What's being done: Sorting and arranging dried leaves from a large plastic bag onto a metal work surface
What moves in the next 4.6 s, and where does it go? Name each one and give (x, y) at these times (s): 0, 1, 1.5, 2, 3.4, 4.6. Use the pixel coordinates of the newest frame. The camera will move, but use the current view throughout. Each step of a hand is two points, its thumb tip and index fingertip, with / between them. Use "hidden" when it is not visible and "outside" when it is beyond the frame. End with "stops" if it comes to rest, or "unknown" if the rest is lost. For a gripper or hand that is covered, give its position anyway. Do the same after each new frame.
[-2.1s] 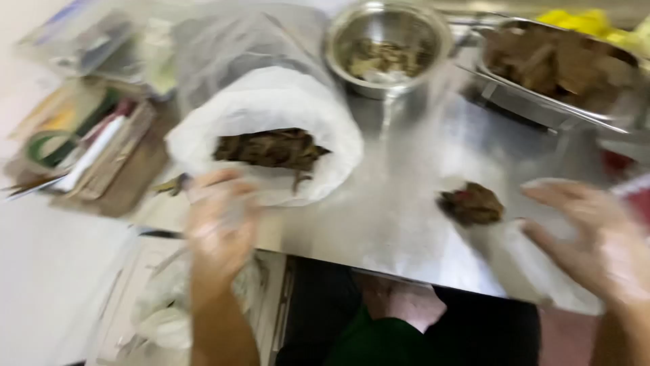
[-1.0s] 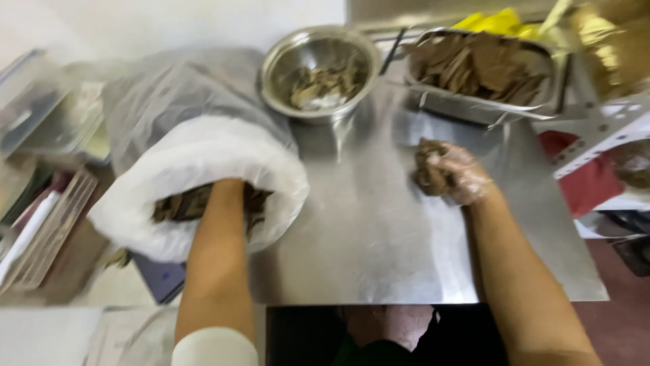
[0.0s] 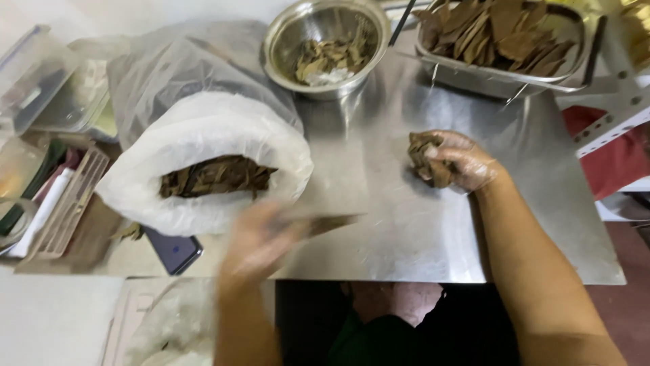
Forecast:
crumpled brown cloth: (429, 160) (415, 159) (430, 151) (410, 164) (414, 161) (421, 180)
dried brown leaf: (327, 223) (372, 172) (391, 149) hidden hidden (403, 161)
left hand: (310, 230)/(299, 207) (394, 150)/(388, 146) (383, 140)/(375, 136) (393, 141)/(381, 134) (415, 155)/(399, 156) (403, 158)/(395, 150)
right hand: (427, 154)/(416, 140) (402, 168)/(403, 146) (419, 136)/(418, 130) (402, 165)/(403, 149) (390, 169)/(397, 147) (404, 169)/(406, 162)

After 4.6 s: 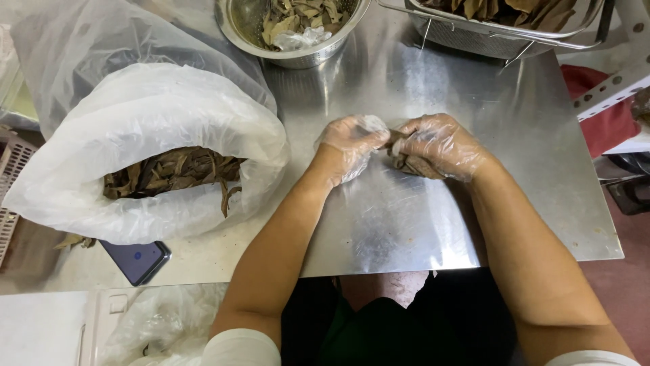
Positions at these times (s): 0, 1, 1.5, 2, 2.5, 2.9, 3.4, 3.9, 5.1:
crumpled brown cloth: (414, 159) (381, 156) (382, 154) (366, 162) (368, 140) (373, 161) (383, 146) (394, 113) (417, 113)
dried brown leaf: (392, 137) (378, 138) (371, 139) (362, 140) (368, 141) (373, 141) (367, 149) (370, 152) (383, 151)
left hand: (392, 134)/(382, 125) (371, 147)/(374, 145) (371, 183)/(366, 193) (407, 222)/(383, 193) (401, 216)/(378, 179) (409, 213)/(380, 191) (406, 212)/(379, 196) (397, 207)/(380, 196) (366, 162)/(360, 160)
right hand: (394, 147)/(396, 138) (385, 152)/(384, 117) (381, 166)/(365, 156) (366, 167)/(347, 157) (368, 143)/(361, 134) (370, 157)/(378, 160) (383, 149)/(397, 156) (381, 114)/(386, 109) (409, 96)/(414, 104)

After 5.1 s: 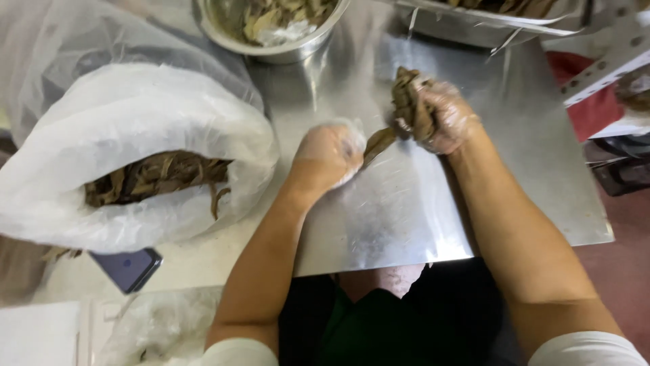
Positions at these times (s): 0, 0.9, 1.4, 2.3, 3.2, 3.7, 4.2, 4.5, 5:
crumpled brown cloth: (411, 104) (395, 104) (375, 142) (377, 140) (436, 103) (411, 121) (425, 115) stops
dried brown leaf: (378, 143) (379, 153) (353, 141) (358, 144) (356, 53) hidden hidden hidden hidden
left hand: (361, 155)/(354, 154) (351, 162)/(373, 154) (343, 134)/(342, 131) (352, 134)/(351, 139) (330, 77)/(329, 81) outside (194, 156)/(203, 165) (184, 102)/(192, 107) (170, 123)/(173, 122)
right hand: (403, 86)/(408, 94) (399, 118)/(393, 92) (368, 151)/(368, 131) (368, 170)/(362, 157) (427, 90)/(426, 92) (410, 115)/(391, 107) (423, 104)/(412, 107) (428, 100)/(419, 103) (431, 105)/(418, 103)

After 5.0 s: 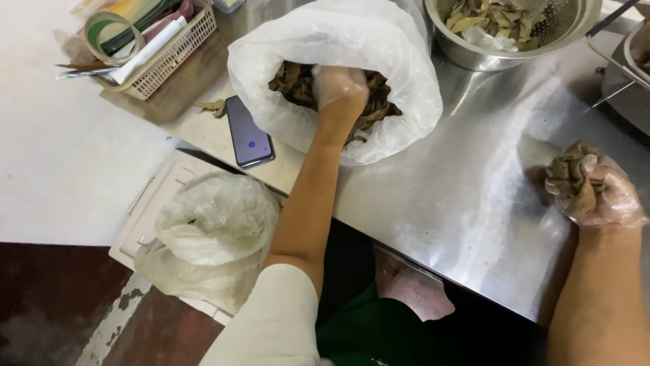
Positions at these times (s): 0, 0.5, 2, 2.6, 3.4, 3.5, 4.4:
crumpled brown cloth: (574, 181) (574, 181) (536, 160) (555, 158) (521, 201) (545, 160) (503, 173)
dried brown leaf: hidden hidden (503, 184) (507, 170) (498, 173) (502, 176) (488, 164)
left hand: (352, 60)/(350, 61) (318, 67)/(310, 60) (519, 166)/(511, 160) (510, 149)/(505, 147) (503, 152)/(503, 154) (500, 151)/(500, 151) (499, 147)/(499, 150)
right hand: (588, 172)/(572, 164) (585, 169)/(576, 167) (509, 168)/(524, 149) (539, 170)/(558, 146) (528, 201)/(508, 193) (531, 175)/(521, 160) (511, 179)/(489, 170)

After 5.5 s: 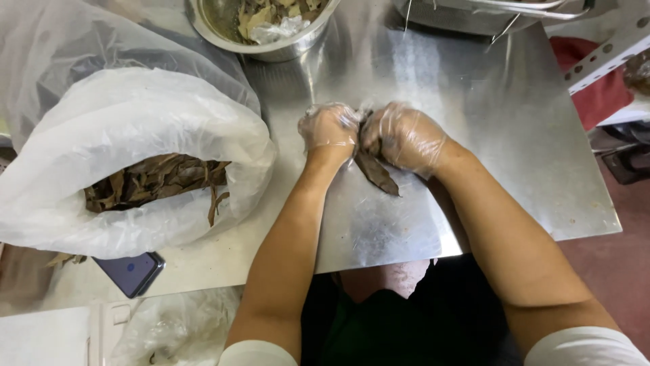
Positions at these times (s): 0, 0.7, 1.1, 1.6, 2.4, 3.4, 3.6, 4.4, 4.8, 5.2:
crumpled brown cloth: (373, 134) (414, 101) (414, 95) (420, 92) (376, 147) (390, 113) (391, 114) (395, 116) (402, 100) (406, 96)
dried brown leaf: hidden (393, 125) (387, 120) (380, 113) (362, 137) outside hidden hidden hidden hidden
dried brown leaf: (377, 173) (404, 191) (404, 191) (404, 191) (404, 191) (404, 191) (404, 191) (404, 191) (381, 165) (362, 143)
left hand: (348, 117)/(356, 119) (370, 105)/(367, 111) (404, 131)/(401, 98) (356, 102)/(360, 98) (352, 122)/(358, 130) outside outside (413, 197)/(423, 146) (403, 187)/(398, 179) (370, 124)/(362, 117)
right hand: (376, 141)/(360, 145) (409, 90)/(413, 78) (394, 98)/(399, 84) (418, 76)/(423, 69) (385, 149)/(361, 150) (403, 115)/(386, 117) (388, 121)/(383, 110) (388, 113)/(385, 106) (401, 109)/(395, 94) (407, 108)/(395, 89)

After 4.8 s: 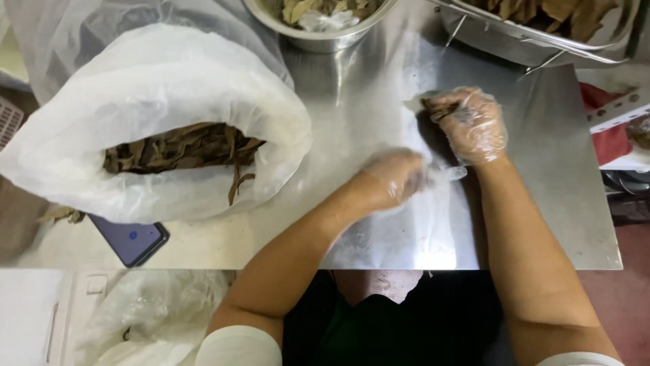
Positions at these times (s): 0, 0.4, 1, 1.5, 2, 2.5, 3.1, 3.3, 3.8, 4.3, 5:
crumpled brown cloth: (439, 108) (445, 104) (408, 126) (398, 151) (405, 173) (399, 174) (434, 114) (418, 136) (412, 147) (404, 154) (413, 174)
dried brown leaf: (409, 168) (390, 144) (392, 150) (394, 164) (387, 149) (387, 150) (409, 156) (413, 160) (394, 145) (388, 146) (381, 143)
left hand: (425, 192)/(421, 184) (402, 127)/(395, 118) (385, 121)/(396, 112) (378, 124)/(385, 130) (378, 115)/(378, 119) (382, 119)/(379, 122) (405, 135)/(409, 128) (394, 147)/(398, 137) (384, 137)/(391, 127) (390, 137)/(385, 127) (371, 116)/(373, 115)
right hand: (436, 117)/(434, 101) (443, 116)/(435, 96) (416, 135)/(400, 119) (401, 151)/(380, 148) (412, 177)/(397, 176) (406, 175)/(388, 178) (437, 125)/(429, 106) (425, 144)/(413, 127) (421, 155)/(407, 143) (415, 160)/(396, 153) (423, 174)/(404, 179)

